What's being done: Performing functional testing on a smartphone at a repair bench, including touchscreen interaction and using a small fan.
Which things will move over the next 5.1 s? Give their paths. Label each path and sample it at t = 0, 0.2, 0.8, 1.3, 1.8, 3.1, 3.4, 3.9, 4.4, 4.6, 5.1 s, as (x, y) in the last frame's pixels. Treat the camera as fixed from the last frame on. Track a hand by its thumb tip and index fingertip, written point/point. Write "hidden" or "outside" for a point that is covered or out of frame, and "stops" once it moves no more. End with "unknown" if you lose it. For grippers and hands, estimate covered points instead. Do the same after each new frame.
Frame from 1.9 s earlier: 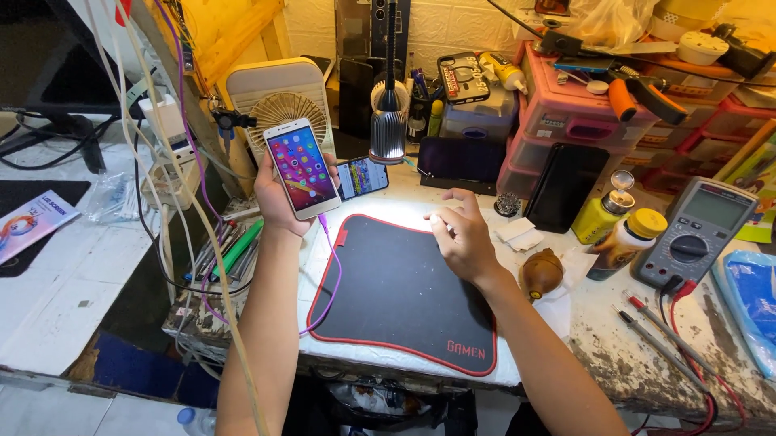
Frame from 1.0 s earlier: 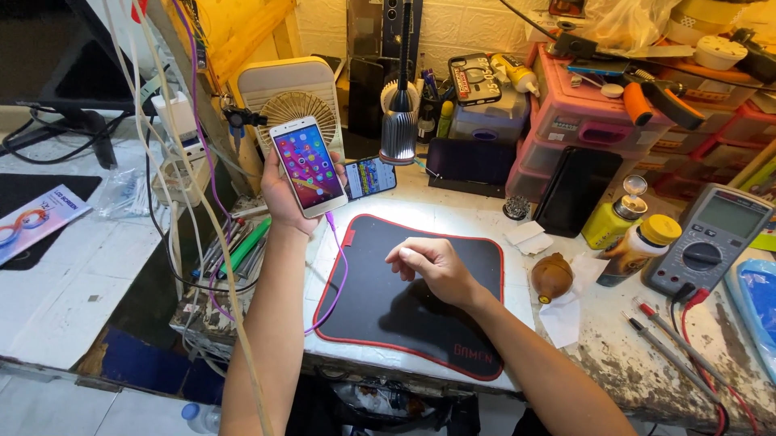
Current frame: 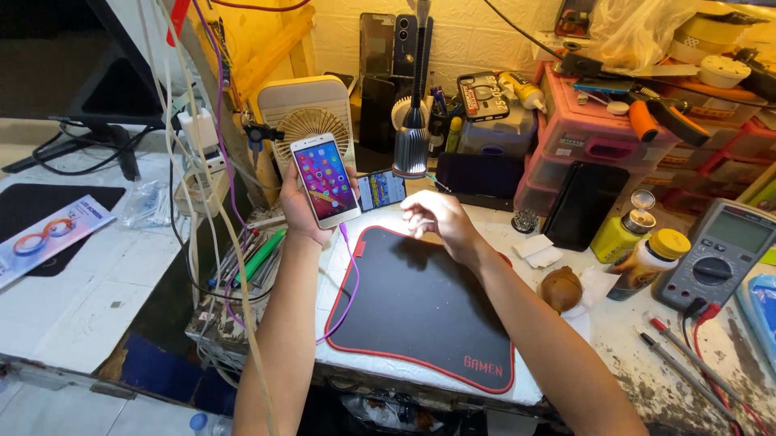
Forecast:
right hand: (418, 196)/(402, 206) (413, 160)/(398, 172) (451, 131)/(437, 135) (420, 135)/(403, 142) (419, 136)/(410, 140) (423, 109)/(400, 113) (426, 112)/(403, 113) (399, 103)/(402, 92) (392, 105)/(396, 99) (387, 112)/(391, 106) (403, 78)/(409, 78)

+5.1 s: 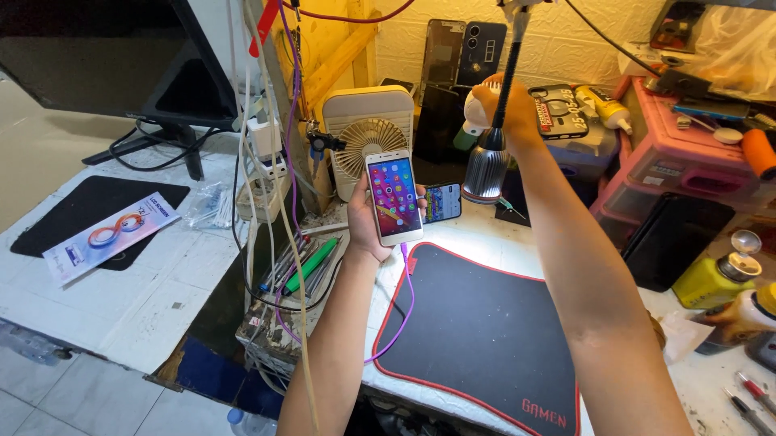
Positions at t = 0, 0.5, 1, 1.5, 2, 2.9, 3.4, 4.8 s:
white mini fan with green handle: (477, 115) (554, 228) (558, 273) (545, 272) (542, 270) (540, 271) (540, 271) (532, 266)
right hand: (477, 91)/(482, 90) (555, 188)/(552, 192) (548, 251)/(558, 237) (531, 277)/(546, 239) (534, 290)/(549, 236) (534, 283)/(545, 238) (535, 285)/(546, 238) (531, 301)/(543, 230)

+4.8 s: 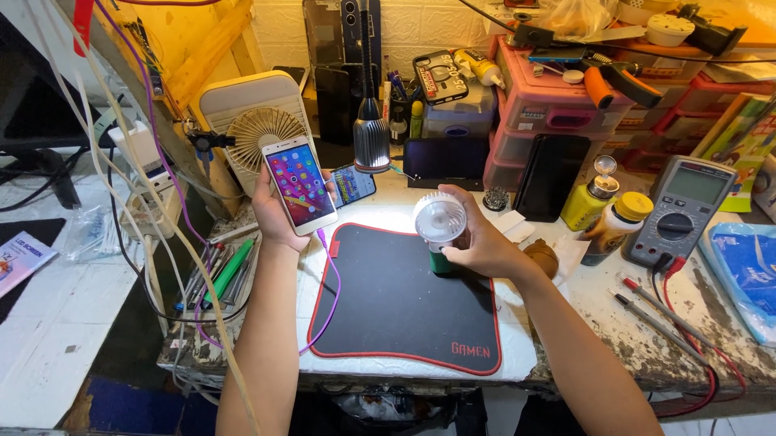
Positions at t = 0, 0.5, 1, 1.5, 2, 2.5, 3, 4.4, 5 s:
white mini fan with green handle: (440, 224) (437, 225) (437, 226) (430, 225) (434, 200) (548, 155) (544, 158) stops
right hand: (447, 256)/(443, 189) (443, 259)/(438, 192) (442, 258)/(438, 192) (437, 260)/(437, 190) (441, 228)/(442, 191) (537, 187)/(538, 164) (539, 193)/(538, 164) stops

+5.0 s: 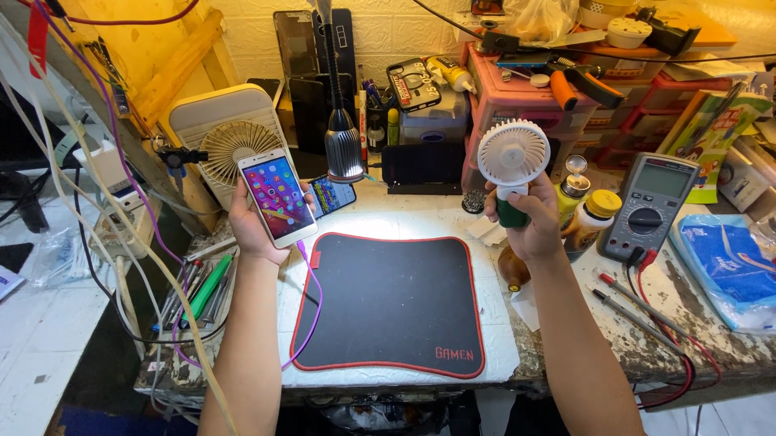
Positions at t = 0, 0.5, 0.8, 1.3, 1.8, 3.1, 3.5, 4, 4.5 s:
white mini fan with green handle: (513, 165) (512, 173) (478, 195) (447, 215) (456, 201) (467, 202) (457, 207) (454, 208) (451, 208)
right hand: (510, 199)/(509, 164) (485, 199)/(493, 163) (455, 210)/(506, 148) (430, 225)/(456, 176) (450, 216)/(438, 185) (458, 219)/(446, 194) (452, 221)/(449, 175) (444, 223)/(473, 172) (441, 226)/(462, 183)

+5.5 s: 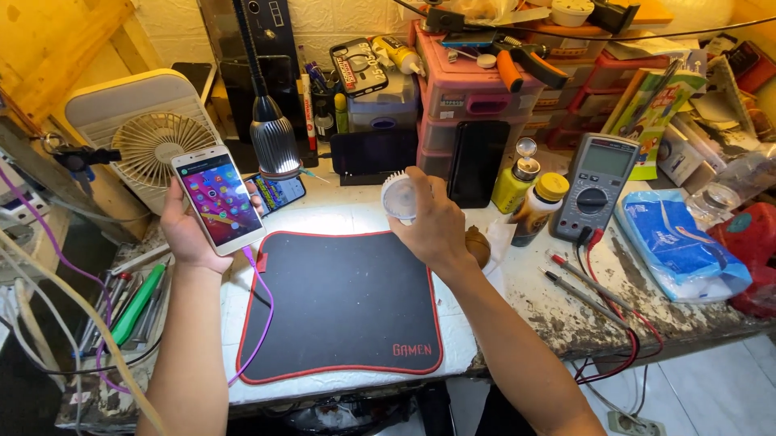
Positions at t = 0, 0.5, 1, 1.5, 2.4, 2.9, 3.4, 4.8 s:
white smartphone: (218, 199) (221, 200) (222, 199) (223, 200) (226, 199) (227, 199) (226, 200) (233, 207)
white mini fan with green handle: (401, 200) (412, 185) (416, 183) (416, 182) (461, 214) (430, 216) (403, 204) (390, 212)
left hand: (182, 180)/(212, 165) (184, 180)/(219, 167) (185, 180)/(222, 166) (183, 180)/(226, 167) (187, 175)/(235, 167) (186, 177)/(232, 166) (186, 178)/(232, 167) (249, 206)/(253, 186)
right hand: (396, 220)/(408, 171) (395, 206)/(425, 153) (395, 203)/(430, 150) (395, 202)/(430, 150) (502, 189)/(420, 173) (461, 196)/(410, 174) (374, 213)/(408, 171) (372, 216)/(399, 176)

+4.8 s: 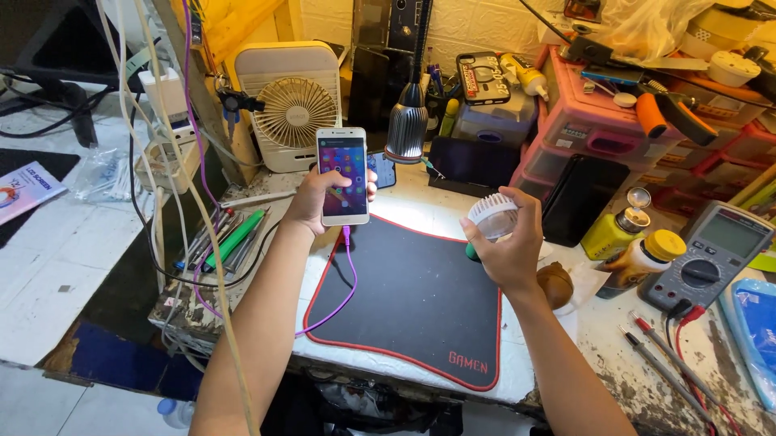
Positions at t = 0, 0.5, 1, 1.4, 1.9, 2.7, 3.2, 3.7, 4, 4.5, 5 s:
white smartphone: (343, 177) (343, 177) (348, 179) (354, 184) (359, 185) (358, 187) (361, 186) (401, 211) (438, 204) (466, 200) (488, 194)
white mini fan with green handle: (491, 222) (494, 219) (478, 146) (408, 78) (392, 89) (392, 88) (397, 94) stops
left hand: (358, 181)/(365, 163) (346, 166)/(361, 157) (352, 162)/(369, 163) (359, 166)/(374, 169) (362, 166)/(379, 168) (358, 165)/(377, 169) (344, 147)/(382, 164) (374, 160)/(427, 187) (415, 165)/(432, 166) (378, 362)/(375, 331) (397, 277)/(390, 280)
right hand: (463, 222)/(504, 190) (467, 221)/(508, 186) (452, 143)/(503, 119) (387, 87)/(418, 63) (376, 101)/(398, 78) (379, 101)/(406, 69) (427, 156)/(419, 165) (416, 230)/(401, 205) (454, 220)/(442, 191) (497, 216)/(466, 191) (511, 209)/(484, 177)

